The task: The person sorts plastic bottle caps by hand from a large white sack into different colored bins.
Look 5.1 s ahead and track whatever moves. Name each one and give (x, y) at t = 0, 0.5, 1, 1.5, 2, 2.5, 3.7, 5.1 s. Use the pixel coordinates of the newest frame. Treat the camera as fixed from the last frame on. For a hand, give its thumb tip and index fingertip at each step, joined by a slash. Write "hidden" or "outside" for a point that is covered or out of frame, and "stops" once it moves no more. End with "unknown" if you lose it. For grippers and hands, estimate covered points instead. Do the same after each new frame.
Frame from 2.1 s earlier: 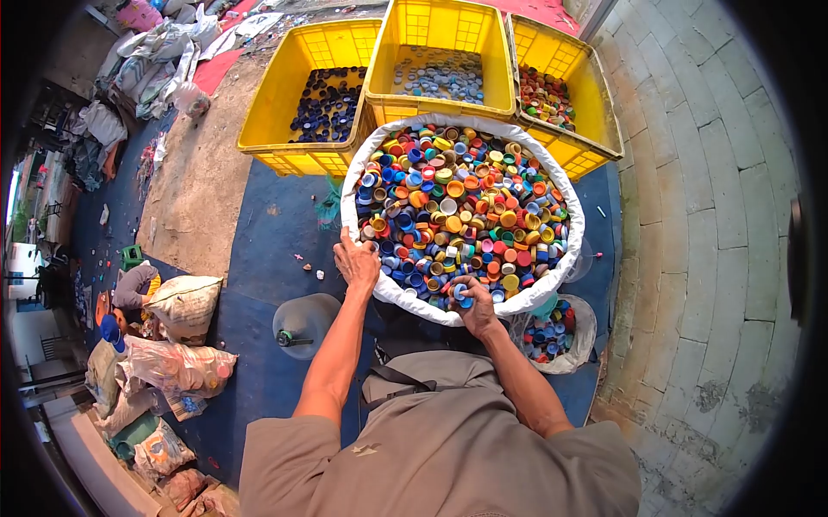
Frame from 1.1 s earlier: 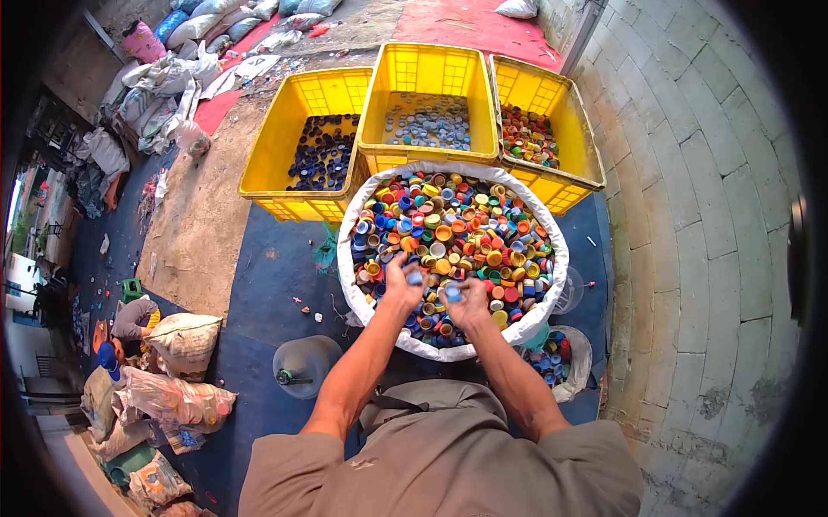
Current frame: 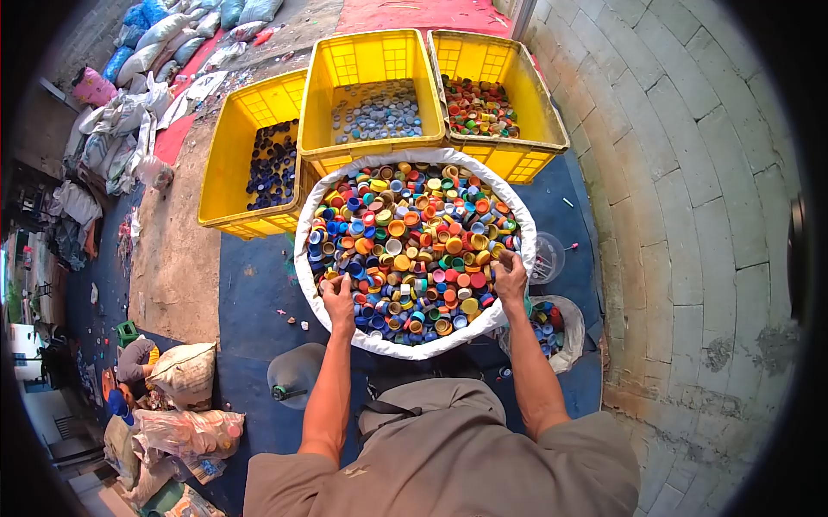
left hand: (346, 276)/(346, 278) (323, 247)/(299, 241) (339, 304)/(302, 312) (351, 204)/(335, 201) (403, 231)/(393, 228) (373, 252)/(364, 241) (406, 229)/(399, 221) (356, 284)/(365, 274)
right hand: (497, 262)/(502, 252) (523, 220)/(532, 212) (520, 287)/(540, 286) (482, 207)/(492, 198) (424, 223)/(424, 213) (441, 242)/(440, 228) (410, 236)/(407, 222) (442, 286)/(445, 265)

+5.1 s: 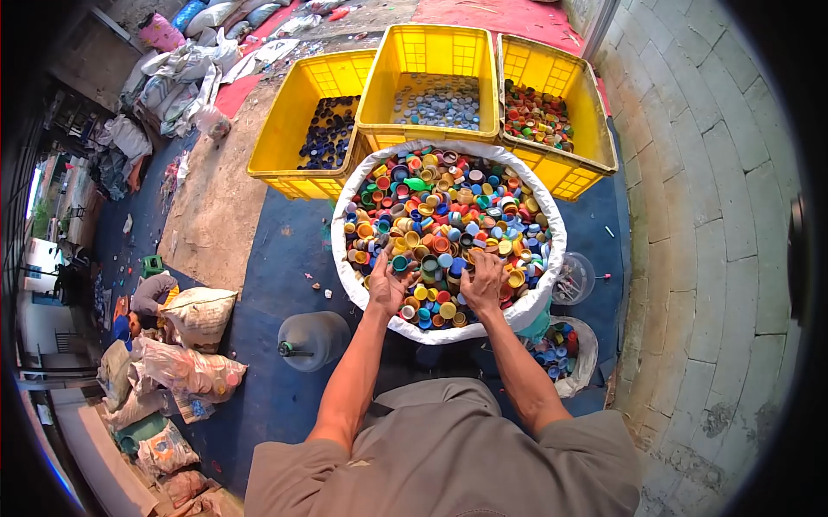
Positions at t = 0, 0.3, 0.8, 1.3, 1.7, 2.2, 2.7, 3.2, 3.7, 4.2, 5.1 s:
teal bottle caps: (400, 264) (387, 284) (392, 283) (398, 281) (403, 280) (396, 299) (400, 307) (398, 307) (395, 306) (393, 306) (397, 296)
teal green bottle caps: hidden hidden hidden hidden hidden (486, 283) (487, 275) (490, 309) (470, 318) hidden hidden
left hand: (383, 252)/(394, 245) (383, 274)/(388, 266) (378, 272)/(385, 274) (414, 273)/(423, 276) (398, 271)/(416, 271) (389, 282)/(402, 285) (419, 307)/(414, 305) (434, 314)/(437, 301) (433, 310)/(434, 296) (386, 287)/(403, 291) (393, 276)/(407, 277)
right hand: (465, 273)/(472, 253) (456, 279)/(452, 259) (432, 267)/(435, 250) (414, 288)/(435, 267) (446, 262)/(480, 233) (484, 292)/(501, 273) (483, 281)/(499, 267) (501, 298)/(496, 293) (465, 296)/(467, 296) (446, 287)/(447, 281) (439, 285)/(448, 273)

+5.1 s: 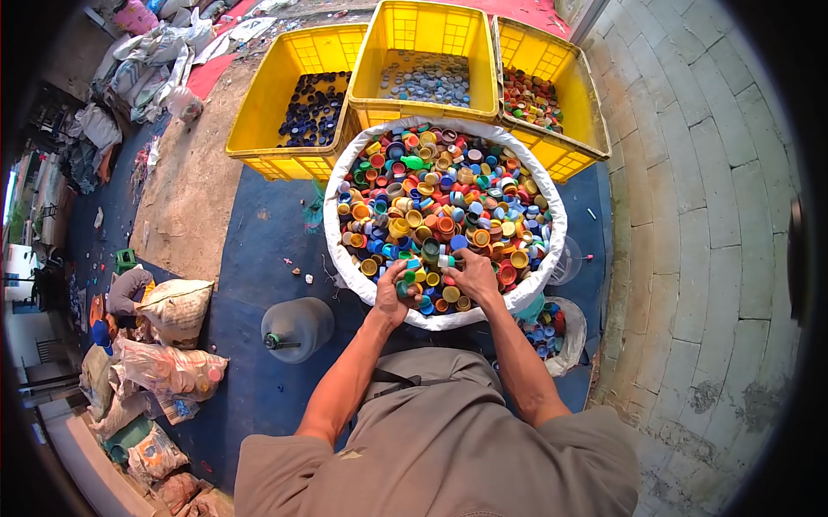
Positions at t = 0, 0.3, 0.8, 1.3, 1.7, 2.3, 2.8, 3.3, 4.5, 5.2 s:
teal bottle caps: (405, 282) (422, 272) (453, 272) (459, 267) (475, 252) hidden hidden hidden hidden hidden
teal green bottle caps: hidden (488, 279) (493, 266) (496, 271) (512, 262) hidden hidden hidden hidden hidden
left hand: (401, 261)/(415, 261) (417, 252)/(432, 249) (456, 242)/(467, 249) (455, 254)/(466, 247) (474, 232)/(484, 233) (425, 143)/(445, 148) (386, 276)/(387, 278) (372, 282)/(372, 282) (407, 278)/(398, 270) (443, 259)/(426, 242)
right hand: (447, 269)/(455, 256) (483, 259)/(478, 255) (493, 261)/(489, 248) (503, 286)/(495, 252) (514, 277)/(510, 251) (553, 222)/(552, 212) (449, 289)/(454, 283) (415, 275)/(416, 262) (454, 253)/(465, 245) (511, 285)/(503, 287)

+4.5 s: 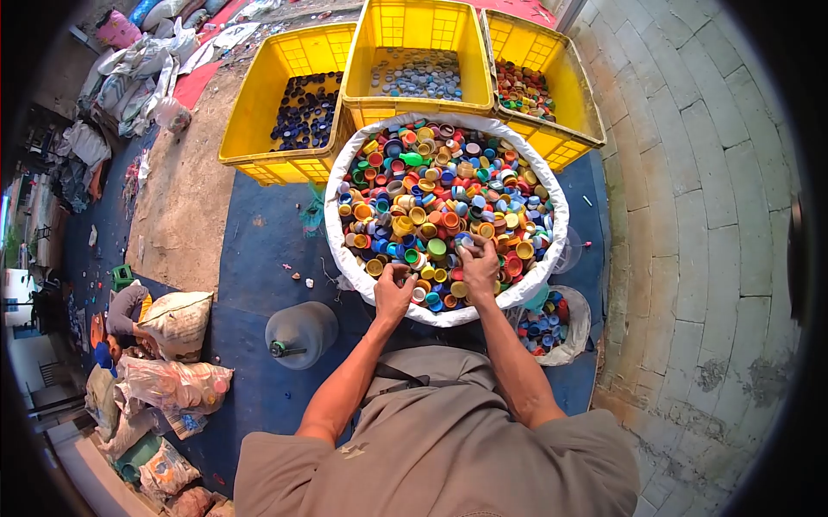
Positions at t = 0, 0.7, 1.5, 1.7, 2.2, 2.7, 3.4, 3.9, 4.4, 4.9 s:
lime green bottle cap: (437, 247) (441, 246) (393, 254) (378, 273) (370, 292) hidden hidden (416, 255) (523, 166) hidden
dark green bottle caps: hidden (504, 291) (478, 282) (465, 280) hidden hidden (480, 288) (487, 281) (545, 196) hidden
left hand: (416, 276)/(405, 269) (449, 255)/(432, 238) (377, 251)/(396, 244) (365, 260)/(378, 257) (360, 271)/(365, 272) (394, 272)/(388, 266) (415, 265)/(421, 252) (413, 240)/(423, 234) (509, 143)/(523, 158) (397, 175)/(412, 176)
right hand: (461, 248)/(471, 239) (520, 276)/(512, 279) (468, 262)/(474, 254) (452, 262)/(454, 259) (412, 286)/(415, 272) (417, 267)/(426, 263) (489, 283)/(476, 264) (499, 282)/(489, 257) (567, 203)/(552, 188) (549, 229)/(551, 216)

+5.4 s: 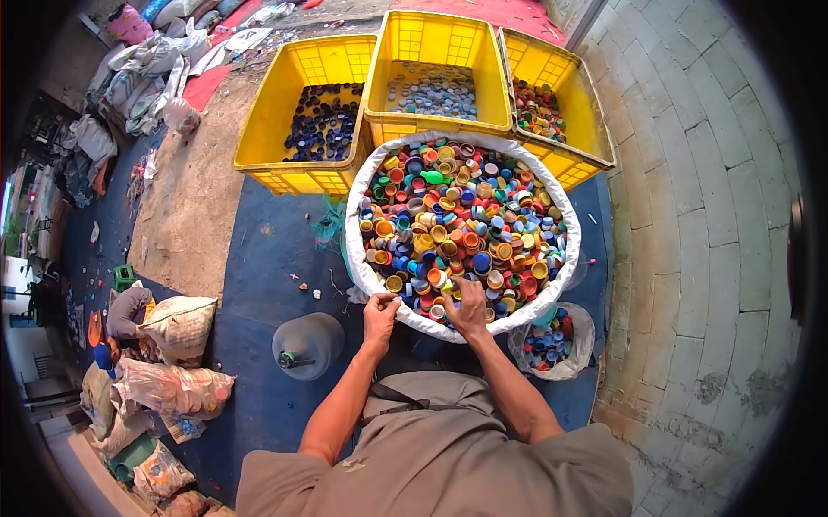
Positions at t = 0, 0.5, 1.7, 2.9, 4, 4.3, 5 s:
orange bottle caps: (436, 277) (433, 276) (509, 333) hidden (497, 305) (489, 315) (496, 306)
left hand: (399, 299)/(395, 298) (402, 295)/(398, 292) (470, 242)/(482, 230) (398, 313)/(398, 319) (436, 290)/(412, 282) (436, 289)/(411, 280) (454, 292)/(455, 276)
right hand: (447, 296)/(454, 279) (432, 287)/(440, 259) (522, 326)/(513, 313) (459, 240)/(461, 216) (510, 292)/(489, 283) (501, 302)/(481, 293) (508, 294)/(494, 288)

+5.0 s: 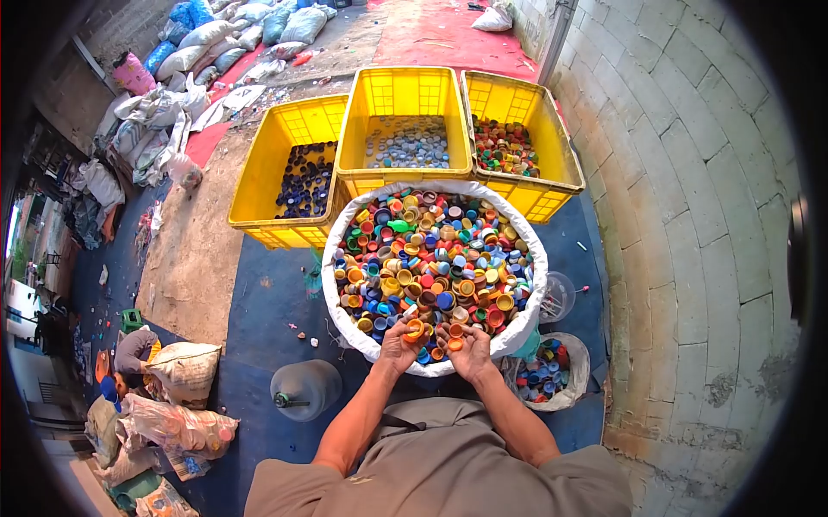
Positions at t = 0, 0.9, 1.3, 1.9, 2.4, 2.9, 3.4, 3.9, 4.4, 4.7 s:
white bottle cap: hidden hidden hidden hidden (413, 310) (459, 325) (473, 351) (465, 332) (458, 315) (459, 332)
small white bottle cap: hidden hidden (406, 348) (406, 348) (406, 348) (406, 348) (399, 347) (391, 346) (387, 354) hidden
left hand: (412, 327)/(414, 314) (420, 162)/(434, 160) (380, 321)/(378, 321) (387, 346)/(384, 345) (393, 346)/(391, 344) (410, 351)/(398, 334) (414, 354)/(406, 335) (388, 334)/(394, 335) (388, 333)/(389, 342) (409, 333)/(403, 334)
right hand: (464, 326)/(452, 322) (558, 223)/(554, 206) (446, 344)/(451, 332) (401, 324)/(424, 296) (408, 320)/(422, 298) (469, 324)/(454, 314) (477, 341)/(474, 341) (458, 322)/(471, 308) (451, 320)/(462, 302) (446, 328)/(453, 321)

